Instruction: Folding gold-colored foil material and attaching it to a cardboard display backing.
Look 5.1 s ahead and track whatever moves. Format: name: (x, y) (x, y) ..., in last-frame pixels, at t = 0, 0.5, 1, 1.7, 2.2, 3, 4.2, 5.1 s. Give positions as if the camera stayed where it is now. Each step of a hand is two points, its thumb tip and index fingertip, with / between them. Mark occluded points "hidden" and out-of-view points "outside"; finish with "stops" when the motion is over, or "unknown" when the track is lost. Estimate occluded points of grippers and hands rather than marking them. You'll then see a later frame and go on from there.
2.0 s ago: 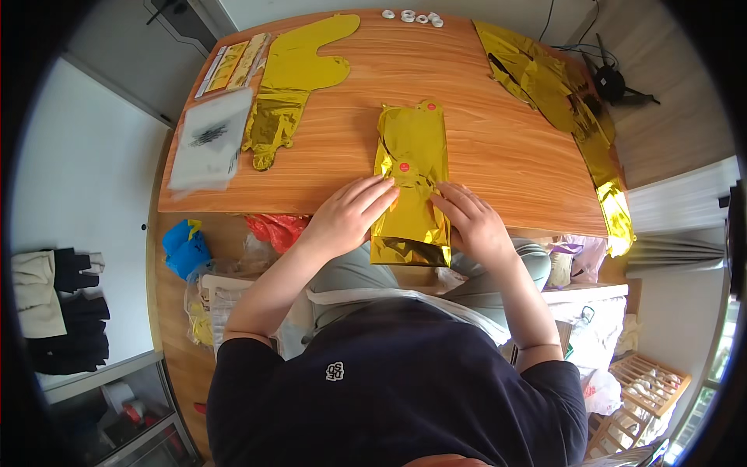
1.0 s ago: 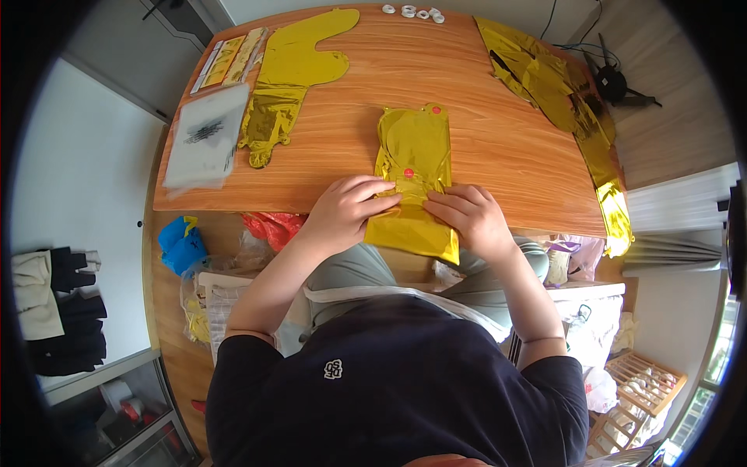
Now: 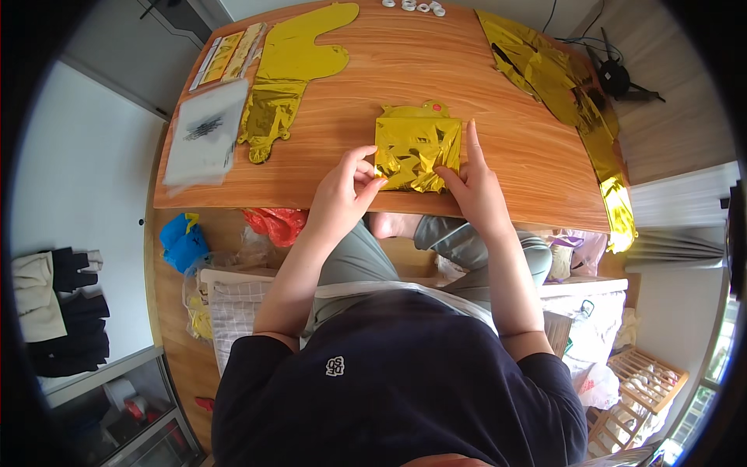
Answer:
left hand: (381, 181)/(371, 144) (385, 190)/(376, 144) (413, 230)/(415, 191) (412, 228)/(414, 190) (412, 227)/(418, 191) (404, 229)/(411, 190) (358, 211)/(370, 193) (424, 176)/(405, 119)
right hand: (442, 171)/(475, 123) (440, 171)/(468, 123) (441, 174)/(468, 126) (452, 186)/(474, 140) (453, 189)/(460, 153) (406, 162)/(411, 124) unknown

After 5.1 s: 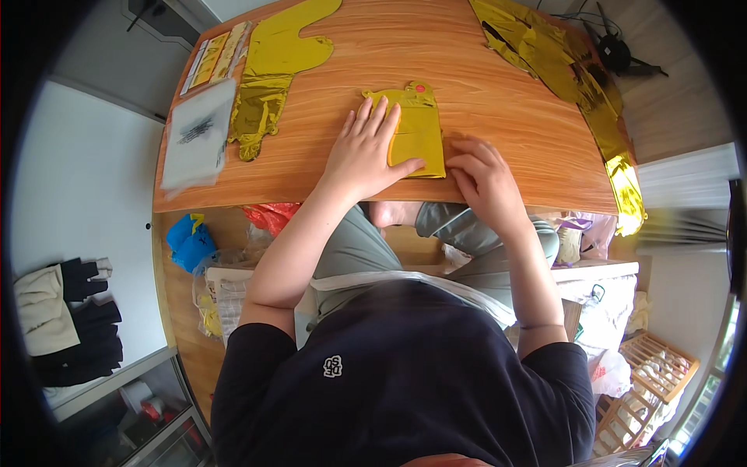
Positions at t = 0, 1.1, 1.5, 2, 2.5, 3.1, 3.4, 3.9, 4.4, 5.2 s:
folded gold foil balloon: (404, 133) (401, 132) (402, 132) (402, 132) (404, 134) (405, 136) (405, 136) (399, 135) (396, 151) (395, 151)
right hand: (458, 172)/(453, 160) (438, 176)/(443, 170) (439, 179)/(446, 172) (452, 188)/(442, 168) (452, 210)/(436, 181) (459, 213)/(445, 191) (462, 146)/(453, 118) (396, 157)/(405, 112) (400, 177)/(407, 126) (398, 178)/(405, 123)

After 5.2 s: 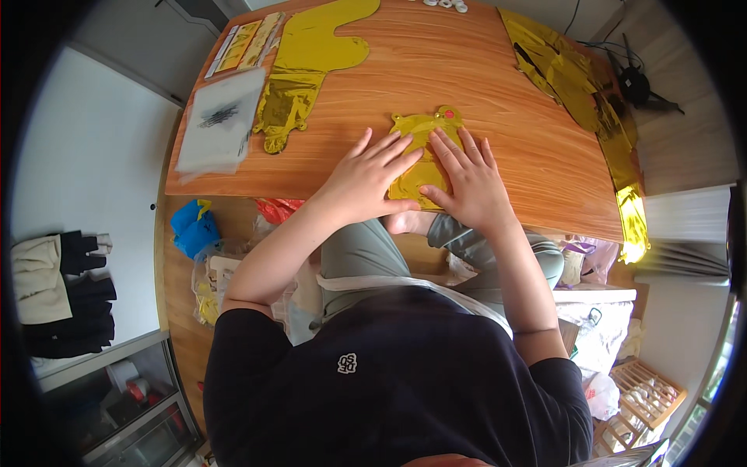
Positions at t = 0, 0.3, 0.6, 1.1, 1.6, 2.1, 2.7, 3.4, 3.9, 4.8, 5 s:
folded gold foil balloon: (423, 161) (423, 158) (424, 160) (420, 203) (421, 184) (429, 183) stops
left hand: (415, 206)/(421, 150) (404, 207)/(420, 151) (387, 219)/(420, 151) (385, 202)/(414, 185) (391, 200)/(404, 178) (435, 145)/(450, 108) (441, 162)/(458, 128) (442, 159)/(458, 131) unknown
right hand: (423, 188)/(435, 134) (432, 183)/(441, 134) (450, 186)/(449, 142) (470, 228)/(459, 192) (471, 216)/(474, 199) (469, 204)/(487, 161) (480, 165)/(471, 150) (472, 170)/(465, 158) stops

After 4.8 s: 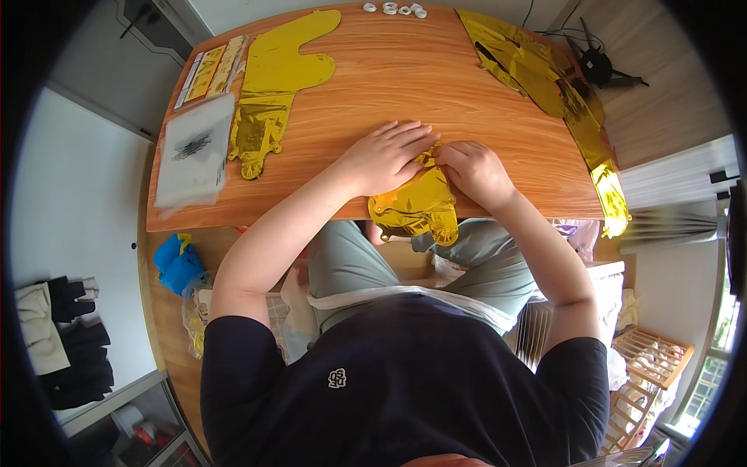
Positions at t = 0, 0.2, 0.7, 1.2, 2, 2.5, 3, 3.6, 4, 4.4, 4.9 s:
left hand: (420, 166)/(431, 137) (419, 166)/(431, 139) (416, 167)/(432, 139) (417, 147)/(433, 127) (423, 160)/(441, 142) (426, 167)/(443, 142) (416, 187)/(433, 153) (413, 193)/(435, 152) unknown
right hand: (448, 166)/(443, 159) (449, 170)/(441, 162) (448, 179)/(444, 168) (448, 176)/(443, 168) (451, 186)/(441, 173) (450, 189)/(440, 178) (449, 185)/(441, 178) (454, 206)/(435, 181) stops

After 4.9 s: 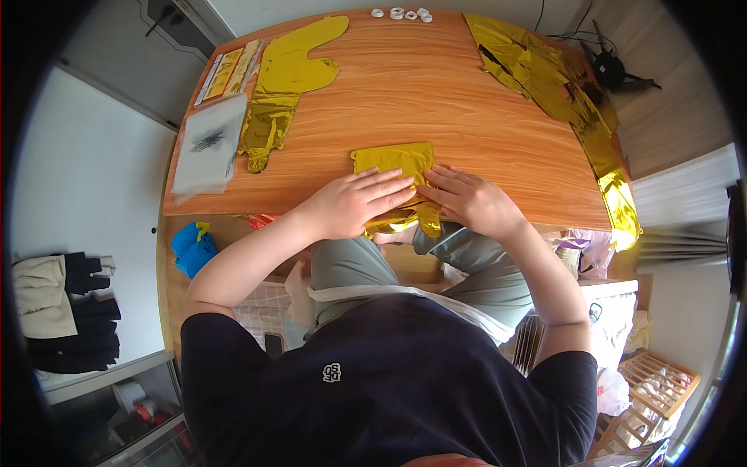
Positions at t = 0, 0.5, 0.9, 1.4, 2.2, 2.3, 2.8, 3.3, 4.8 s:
folded gold foil balloon: (396, 183) (396, 186) (399, 186) (398, 184) (400, 191) (402, 191) (409, 201) (414, 201) (426, 199)
left hand: (376, 215)/(411, 191) (392, 189)/(403, 149) (394, 200)/(411, 164) (382, 163)/(399, 136) (400, 213)/(393, 183) (398, 200)/(397, 174) (404, 186)/(427, 160) (408, 190)/(425, 160) (414, 182)/(426, 152)
right hand: (440, 210)/(424, 186) (443, 210)/(424, 186) (439, 194)/(425, 172) (413, 177)/(420, 158) (423, 198)/(420, 188) (425, 199)/(421, 187) (435, 214)/(441, 208) (443, 230)/(452, 223) (450, 209)/(451, 199)

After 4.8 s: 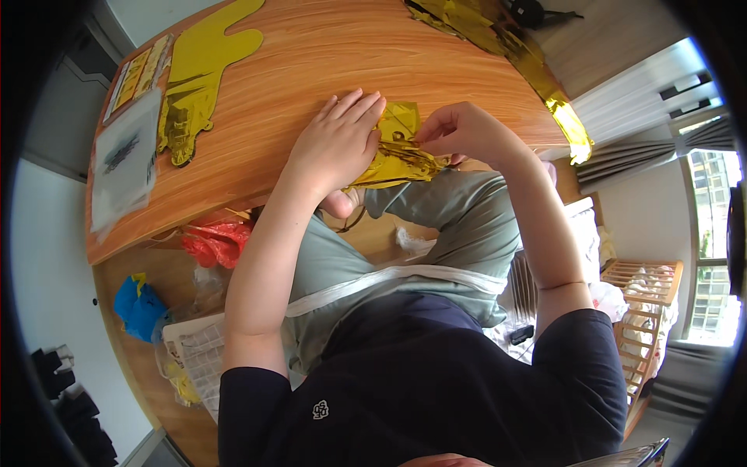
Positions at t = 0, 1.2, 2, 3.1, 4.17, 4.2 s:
folded gold foil balloon: (391, 147) (387, 147) (383, 151) (368, 143) (362, 136) (361, 136)
left hand: (374, 131)/(378, 99) (377, 131)/(380, 99) (372, 134)/(378, 100) (364, 123)/(387, 95) (308, 155)/(325, 107) (308, 155)/(325, 107)
right hand: (424, 148)/(419, 140) (440, 173)/(443, 163) (429, 162)/(405, 145) (392, 119)/(387, 117) (384, 115)/(379, 98) (384, 115)/(379, 98)

